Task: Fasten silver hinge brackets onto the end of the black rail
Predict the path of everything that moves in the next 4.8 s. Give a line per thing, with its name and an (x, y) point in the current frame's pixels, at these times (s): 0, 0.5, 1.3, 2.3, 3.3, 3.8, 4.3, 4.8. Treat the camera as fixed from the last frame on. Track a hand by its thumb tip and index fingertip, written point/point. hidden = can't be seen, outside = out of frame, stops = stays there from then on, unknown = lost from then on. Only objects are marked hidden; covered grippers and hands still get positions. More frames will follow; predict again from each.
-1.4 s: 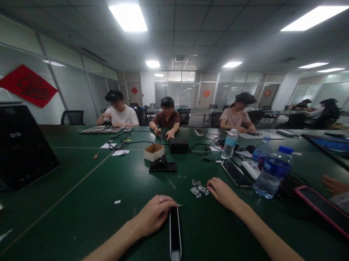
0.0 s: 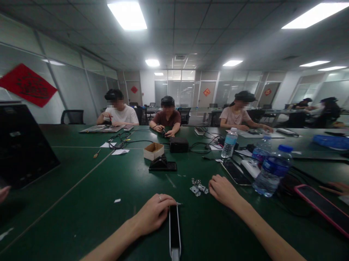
black rail with silver edges: (174, 230) (174, 230) (174, 229) (176, 228) (182, 228) stops
left hand: (165, 210)/(179, 205) (166, 210)/(178, 206) (167, 205)/(174, 203) (168, 205)/(174, 204) (169, 204)/(175, 204) (167, 205)/(171, 205) stops
right hand: (211, 187)/(210, 189) (211, 191)/(212, 192) (189, 201)/(183, 201) (185, 208)/(182, 206) (186, 205)/(181, 205) (205, 188)/(203, 189) (216, 190)/(215, 193) (215, 191)/(215, 193)

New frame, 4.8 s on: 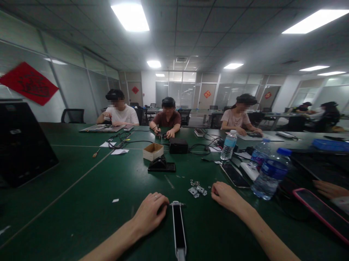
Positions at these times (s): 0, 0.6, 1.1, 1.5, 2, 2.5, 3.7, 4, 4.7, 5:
left hand: (164, 206)/(169, 206) (164, 206)/(169, 206) (164, 206)/(169, 207) (163, 206)/(169, 207) (164, 206)/(169, 206) (164, 206)/(169, 206) (164, 206)/(170, 201) (176, 217)/(179, 216) (176, 216)/(179, 218) (170, 208)/(174, 209)
right hand: (214, 193)/(214, 195) (213, 191)/(213, 195) (213, 192)/(213, 195) (212, 191)/(212, 194) (213, 191)/(210, 192) (214, 191)/(211, 191) (205, 194)/(200, 191) (185, 215)/(179, 215) (183, 218)/(180, 216) (186, 211)/(181, 207)

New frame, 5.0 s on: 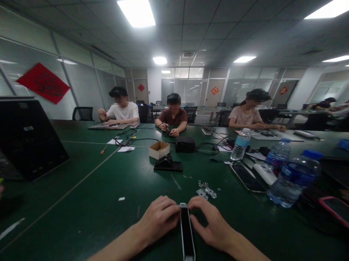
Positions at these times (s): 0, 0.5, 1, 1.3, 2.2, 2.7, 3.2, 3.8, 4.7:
bunch of silver hinge brackets: (206, 193) (206, 193) (206, 193) (206, 193) (206, 193) (206, 193) (206, 194) (222, 192) hidden
left hand: (177, 211)/(182, 212) (172, 210)/(175, 207) (177, 209)/(180, 207) (176, 209)/(179, 207) stops
right hand: (194, 215)/(189, 211) (195, 209)/(192, 210) (194, 209)/(191, 211) (193, 211)/(189, 207) (191, 208)/(189, 210) (206, 192)/(205, 189) (209, 189)/(206, 190) (225, 188)/(221, 190) (210, 189)/(209, 190)

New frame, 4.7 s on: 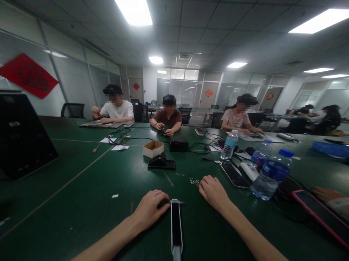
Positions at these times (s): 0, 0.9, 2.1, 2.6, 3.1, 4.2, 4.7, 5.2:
left hand: (168, 206)/(169, 203) (171, 205)/(174, 199) (163, 201)/(167, 202) (164, 201)/(166, 202) (164, 200)/(166, 201) (168, 205)/(170, 202) stops
right hand: (201, 185)/(199, 187) (180, 205)/(176, 207) (187, 203)/(184, 203) (187, 203)/(184, 204) (187, 202)/(184, 204) (186, 203)/(182, 205) (196, 188)/(193, 186) (200, 186)/(196, 185)

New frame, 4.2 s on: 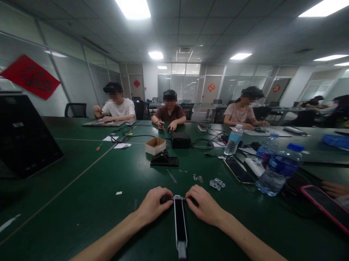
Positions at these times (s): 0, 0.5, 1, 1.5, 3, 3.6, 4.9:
right hand: (189, 200)/(186, 201) (199, 185)/(197, 183) (203, 183)/(199, 181) (203, 184)/(202, 184) (190, 199)/(188, 201) (188, 202)/(186, 201) (205, 183)/(200, 180)

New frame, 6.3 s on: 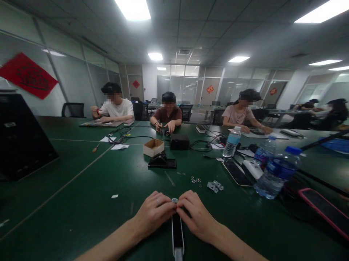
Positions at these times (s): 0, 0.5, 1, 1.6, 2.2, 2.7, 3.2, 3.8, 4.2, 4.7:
left hand: (173, 208)/(176, 207) (164, 204)/(167, 202) (164, 205)/(166, 204) (168, 206)/(170, 202) stops
right hand: (179, 209)/(177, 211) (186, 203)/(183, 202) (187, 203)/(184, 204) (186, 204)/(183, 204) (186, 204)/(184, 204) (186, 204)/(183, 204) (186, 204)/(184, 204) (188, 202)/(185, 202) (200, 187)/(197, 188) (203, 181)/(198, 179)

